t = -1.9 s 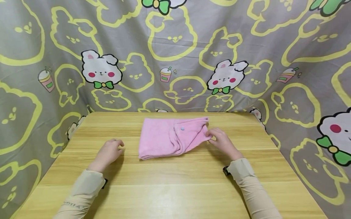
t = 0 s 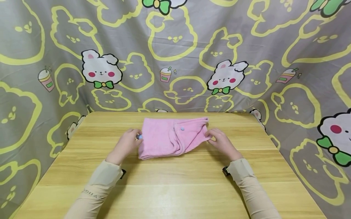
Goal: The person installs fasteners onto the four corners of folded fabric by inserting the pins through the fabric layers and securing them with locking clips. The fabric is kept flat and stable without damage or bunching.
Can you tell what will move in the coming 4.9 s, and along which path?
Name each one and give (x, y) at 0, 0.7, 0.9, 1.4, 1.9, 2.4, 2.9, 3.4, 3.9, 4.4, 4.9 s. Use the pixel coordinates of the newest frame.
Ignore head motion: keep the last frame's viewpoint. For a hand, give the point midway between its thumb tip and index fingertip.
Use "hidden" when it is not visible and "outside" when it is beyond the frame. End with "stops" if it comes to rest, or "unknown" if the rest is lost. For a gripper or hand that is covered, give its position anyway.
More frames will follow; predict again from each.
small blue fastener clip: (140, 137) (168, 128) (176, 127) (192, 128) (199, 128) (201, 129) (202, 131) (202, 132) (203, 133) stops
left hand: (141, 138) (171, 129) (179, 128) (195, 128) (202, 128) (204, 130) (204, 131) (205, 133) (206, 134) (197, 129) (173, 121)

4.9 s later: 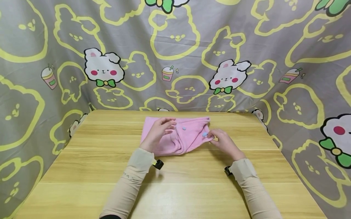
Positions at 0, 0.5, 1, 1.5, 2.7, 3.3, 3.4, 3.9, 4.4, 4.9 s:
small blue fastener clip: (205, 135) (207, 139) (207, 144) (207, 145) (207, 145) (207, 145) (207, 145) (207, 145) (207, 145) hidden
left hand: (174, 121) (149, 118) (141, 123) (143, 128) stops
right hand: (210, 140) (213, 143) (214, 149) (216, 144) (179, 124) (180, 128) (180, 128) (182, 130) (190, 129) (200, 142)

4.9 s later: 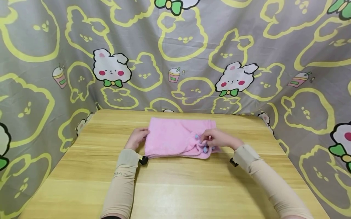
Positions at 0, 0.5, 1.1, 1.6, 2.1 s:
right hand: (205, 144) (214, 148) (214, 143) (196, 132) (202, 134)

